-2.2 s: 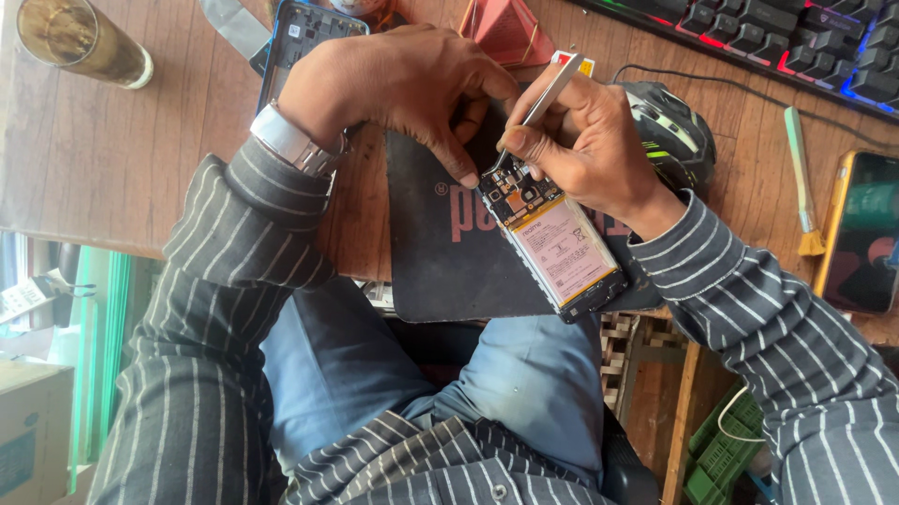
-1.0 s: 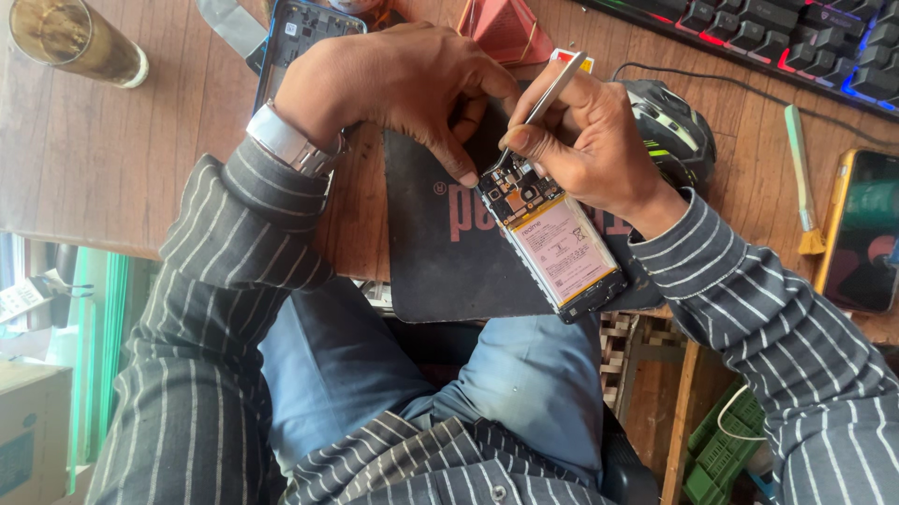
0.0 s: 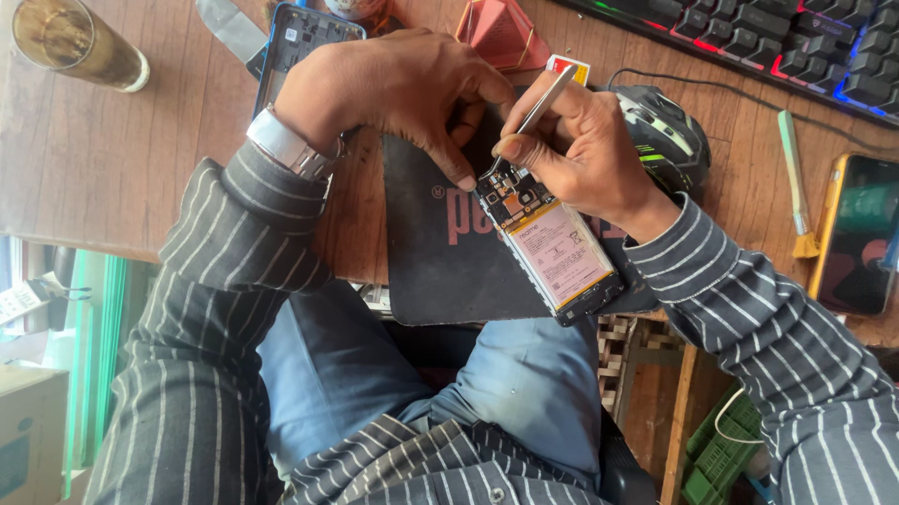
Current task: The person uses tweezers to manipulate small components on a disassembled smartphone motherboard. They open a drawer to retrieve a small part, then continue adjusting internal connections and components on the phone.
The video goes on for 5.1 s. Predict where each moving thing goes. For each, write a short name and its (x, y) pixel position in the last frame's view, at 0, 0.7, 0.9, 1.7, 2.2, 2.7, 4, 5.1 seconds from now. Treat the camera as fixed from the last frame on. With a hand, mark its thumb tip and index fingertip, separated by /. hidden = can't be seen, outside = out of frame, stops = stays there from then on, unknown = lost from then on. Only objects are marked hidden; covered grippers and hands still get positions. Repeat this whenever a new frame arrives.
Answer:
curved metal tweezers: (534, 116) (540, 109) (534, 115) (536, 114) (534, 116) (536, 114) (542, 108) (579, 88)
left hand: (464, 189)/(506, 142) (462, 187)/(505, 138) (464, 186)/(505, 139) (462, 189)/(505, 139) (465, 187)/(505, 138) (465, 189)/(504, 139) (464, 188)/(505, 138) (463, 190)/(522, 128)
right hand: (502, 147)/(518, 133) (502, 142)/(520, 133) (501, 146)/(517, 134) (501, 145)/(517, 134) (501, 146)/(517, 135) (503, 143)/(517, 133) (507, 141)/(522, 132) (540, 111)/(556, 99)

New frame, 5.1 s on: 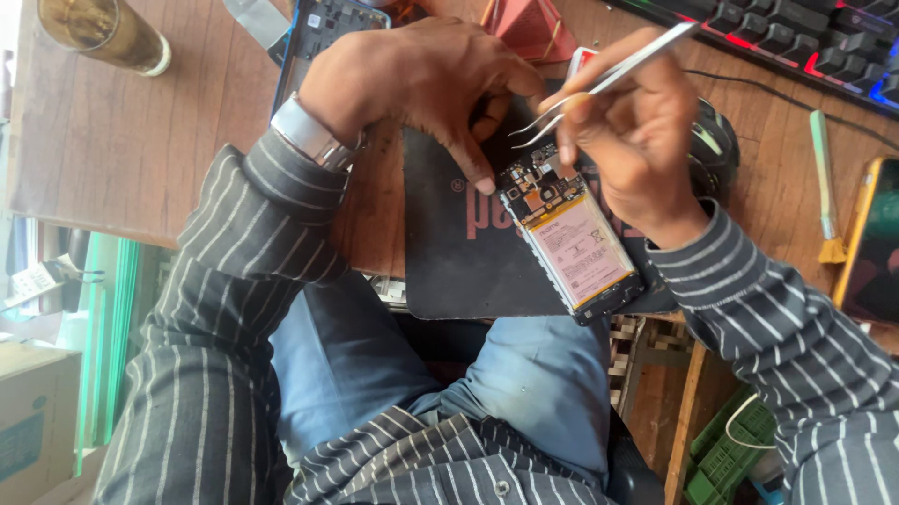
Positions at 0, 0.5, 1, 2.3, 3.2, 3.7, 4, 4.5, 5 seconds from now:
curved metal tweezers: (607, 81) (654, 52) (667, 72) (571, 53) (567, 66) (551, 94) (532, 110) (532, 123) (531, 123)
opened smartphone with exposed battery and motherboard: (569, 236) (569, 232) (553, 211) (559, 211) (564, 207) (562, 215) (562, 219) (566, 225) (565, 226)
left hand: (482, 183)/(545, 121) (487, 209)/(557, 133) (486, 198)/(511, 129) (515, 171)/(499, 169) (507, 193)/(486, 192) (509, 206)/(495, 203) (506, 214)/(497, 212) (512, 220)/(502, 214) (515, 217)/(503, 208)
right hand: (566, 104)/(583, 92) (625, 60)/(639, 43) (658, 46)/(630, 74) (560, 69)/(548, 20) (556, 85)/(545, 36) (547, 111)/(531, 70) (549, 126)/(520, 91) (535, 139)/(521, 105) (535, 137)/(523, 105)

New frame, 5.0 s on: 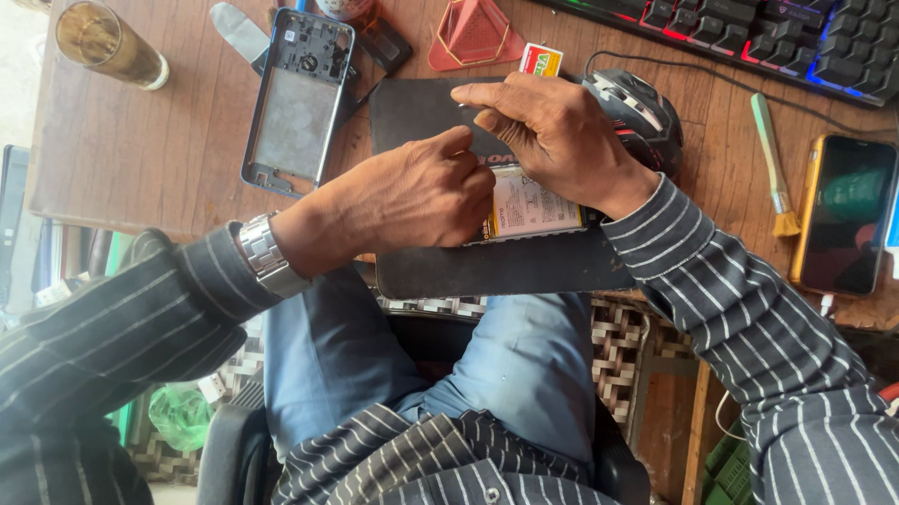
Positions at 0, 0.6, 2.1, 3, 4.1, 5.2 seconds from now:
left hand: (466, 199)/(454, 190) (458, 199)/(451, 193) (467, 212)/(467, 181) (493, 249)/(477, 193) (494, 252)/(474, 194) (493, 250)/(468, 192)

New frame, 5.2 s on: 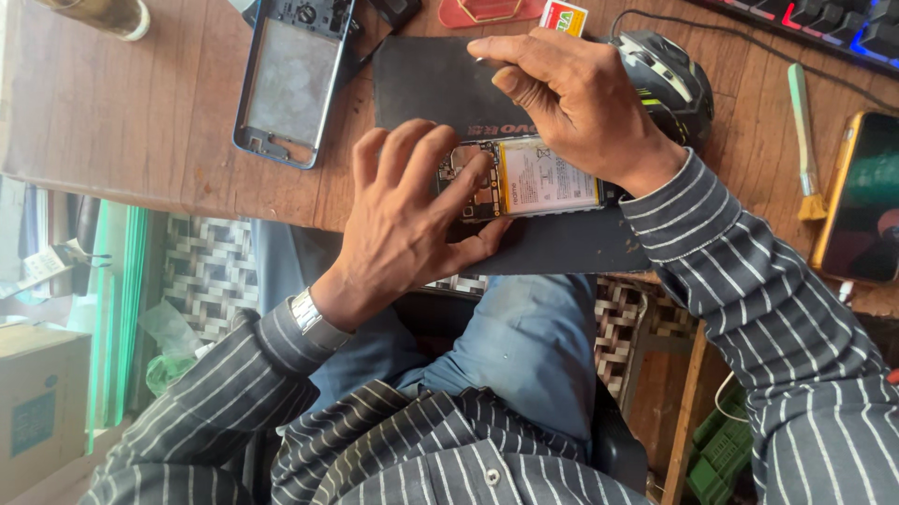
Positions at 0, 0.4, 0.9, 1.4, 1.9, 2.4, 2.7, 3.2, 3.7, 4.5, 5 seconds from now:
curved metal tweezers: (487, 63) (487, 63) (487, 65) (487, 65) (486, 64) (486, 64) (487, 65) (488, 65) (528, 72) (593, 82) (619, 95)
left hand: (504, 223)/(480, 160) (504, 218)/(478, 162) (501, 220)/(482, 168) (500, 219)/(486, 164) (500, 217)/(488, 168) (500, 219)/(484, 174) (501, 222)/(484, 170) (499, 222)/(484, 174) (502, 224)/(485, 168) (496, 218)/(479, 170) (499, 219)/(480, 138)
right hand: (492, 81)/(486, 51) (492, 79)/(484, 50) (494, 81)/(484, 52) (491, 83)/(484, 51) (495, 79)/(485, 51) (495, 83)/(485, 52) (491, 83)/(484, 54) (496, 83)/(486, 51) (539, 37)/(519, 49) outside/(574, 57) (594, 14)/(598, 59)

